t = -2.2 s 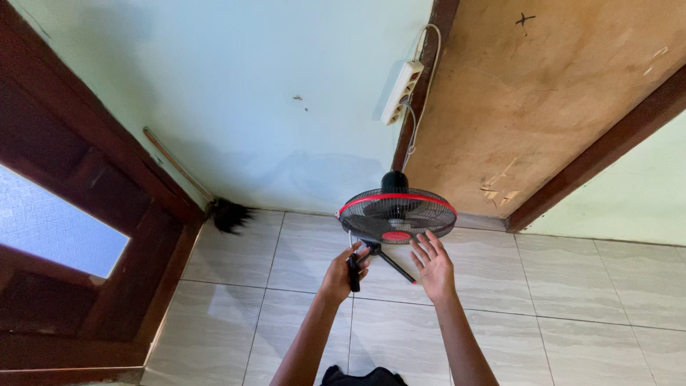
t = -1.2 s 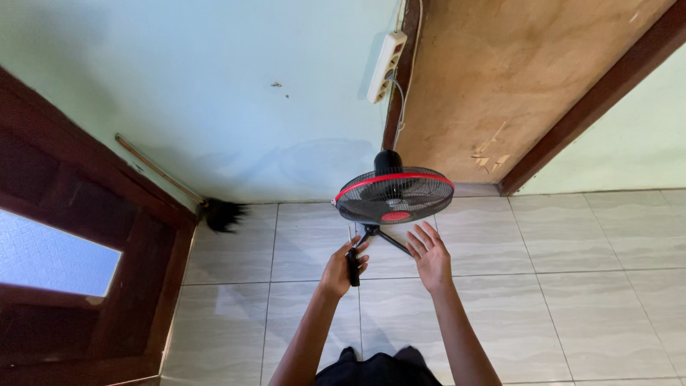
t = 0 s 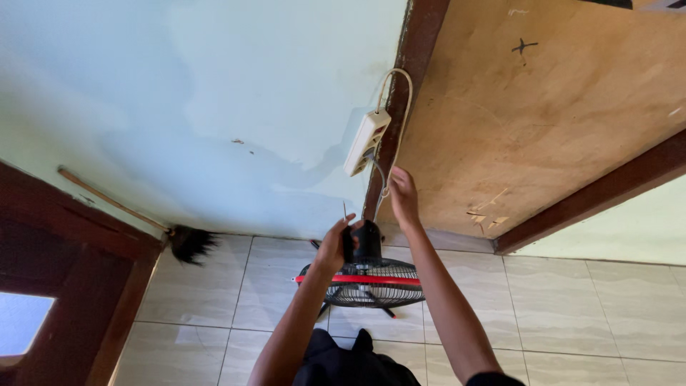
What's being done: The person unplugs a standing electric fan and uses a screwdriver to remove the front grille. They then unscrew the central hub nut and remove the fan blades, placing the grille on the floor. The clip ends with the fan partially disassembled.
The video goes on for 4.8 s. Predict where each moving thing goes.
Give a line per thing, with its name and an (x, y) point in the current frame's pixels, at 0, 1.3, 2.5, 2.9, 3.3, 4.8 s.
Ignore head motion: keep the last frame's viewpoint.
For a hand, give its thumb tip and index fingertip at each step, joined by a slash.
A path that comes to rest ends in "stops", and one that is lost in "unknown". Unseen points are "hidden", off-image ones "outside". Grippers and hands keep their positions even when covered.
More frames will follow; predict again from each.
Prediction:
black-handled screwdriver: (347, 239) (355, 174) (333, 205) (315, 236) (327, 243) (327, 248)
white power strip: (367, 143) (378, 167) (377, 143) stops
grey fan plug with cord: (370, 155) (381, 169) (386, 219) (386, 235) (386, 235) hidden
left hand: (345, 219)/(354, 215) (371, 176)/(363, 173) (341, 212)/(341, 203) (321, 242)/(321, 238) (336, 244)/(334, 243) (321, 238)/(332, 241)
right hand: (389, 176)/(395, 166) (380, 169)/(390, 170) (381, 219)/(382, 217) (383, 234)/(382, 233) (382, 233)/(381, 232) (331, 255)/(331, 245)

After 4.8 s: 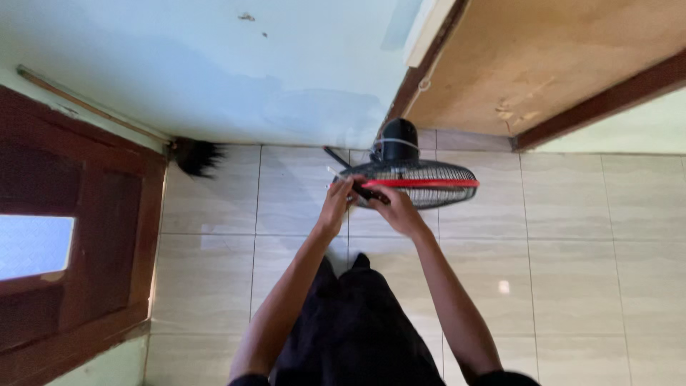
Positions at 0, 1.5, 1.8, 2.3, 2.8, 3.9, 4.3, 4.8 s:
black-handled screwdriver: (361, 190) (331, 202) (330, 200) stops
left hand: (351, 177)/(364, 178) (328, 204)/(327, 197) (327, 204)/(326, 196) (329, 204)/(330, 199) stops
right hand: (369, 201)/(367, 187) (332, 202)/(335, 197) (333, 197)/(337, 194) (329, 196)/(336, 191) (331, 196)/(339, 191) (332, 197)/(340, 189) stops

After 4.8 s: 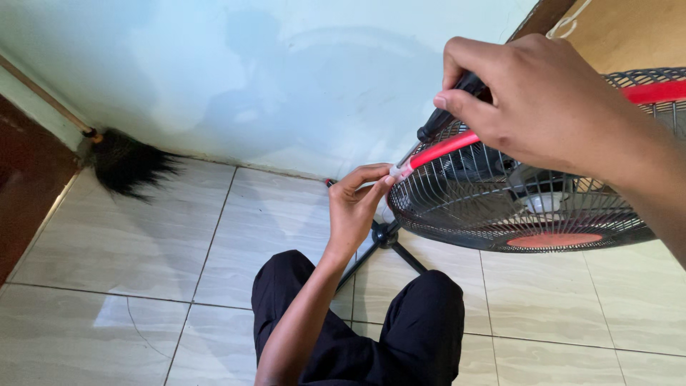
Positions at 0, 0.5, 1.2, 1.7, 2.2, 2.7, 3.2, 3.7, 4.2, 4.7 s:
right hand: (446, 98)/(463, 96) (448, 108)/(464, 98) (450, 124)/(472, 115) (451, 129)/(444, 119) (441, 119)/(434, 94) (448, 121)/(439, 102) (443, 120)/(438, 91) (440, 130)/(446, 94) (442, 131)/(449, 97) (445, 123)/(451, 89)

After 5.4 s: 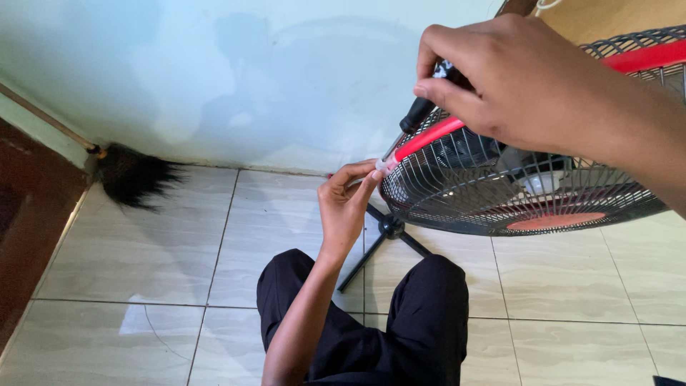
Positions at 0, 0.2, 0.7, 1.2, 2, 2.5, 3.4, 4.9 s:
black-handled screwdriver: (421, 108) (420, 106) (418, 111) (427, 112) (421, 107) (428, 103) (431, 109) (299, 225)
left hand: (377, 174)/(377, 166) (378, 172)/(379, 166) (379, 173)/(380, 167) (380, 173)/(381, 167) (381, 174)/(382, 167) (381, 173)/(382, 166) (380, 173)/(383, 166) (290, 226)/(289, 206)
right hand: (438, 96)/(445, 75) (420, 100)/(419, 62) (416, 116)/(418, 78) (427, 111)/(431, 78) (428, 93)/(439, 77) (430, 99)/(433, 72) (428, 103)/(427, 71) (304, 235)/(291, 217)

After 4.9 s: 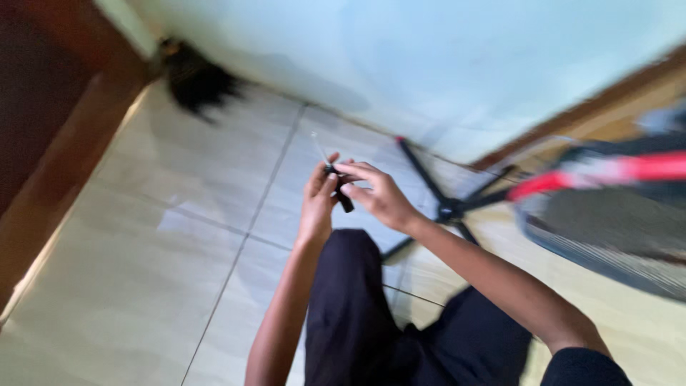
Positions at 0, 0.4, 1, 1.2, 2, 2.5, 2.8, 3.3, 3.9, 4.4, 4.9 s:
black-handled screwdriver: (336, 180) (306, 222) (270, 230) stops
black and red standing fan: (632, 209) (632, 209) (632, 209) (632, 209) (632, 209) (676, 188) (674, 207) (674, 197) outside (682, 180) (672, 187)
left hand: (332, 175)/(336, 156) (304, 216)/(304, 206) (299, 197)/(293, 191) (309, 168)/(314, 163) outside outside outside outside outside outside outside
right hand: (346, 188)/(338, 166) (316, 207)/(307, 211) (303, 204)/(297, 202) (316, 180)/(312, 171) outside outside outside outside outside outside outside

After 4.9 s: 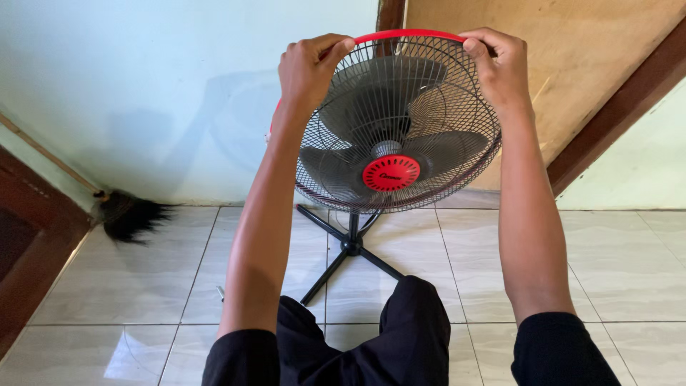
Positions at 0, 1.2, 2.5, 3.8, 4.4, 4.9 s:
black and red standing fan: (392, 122) (395, 118) (381, 119) stops
left hand: (351, 43)/(348, 47) (355, 39)/(343, 50) (249, 141)/(268, 134) (245, 144)/(252, 131) stops
right hand: (460, 39)/(460, 39) (461, 40)/(456, 49) (519, 90)/(494, 87) (495, 143)/(471, 131) (484, 154)/(463, 140) (451, 169)/(437, 162)

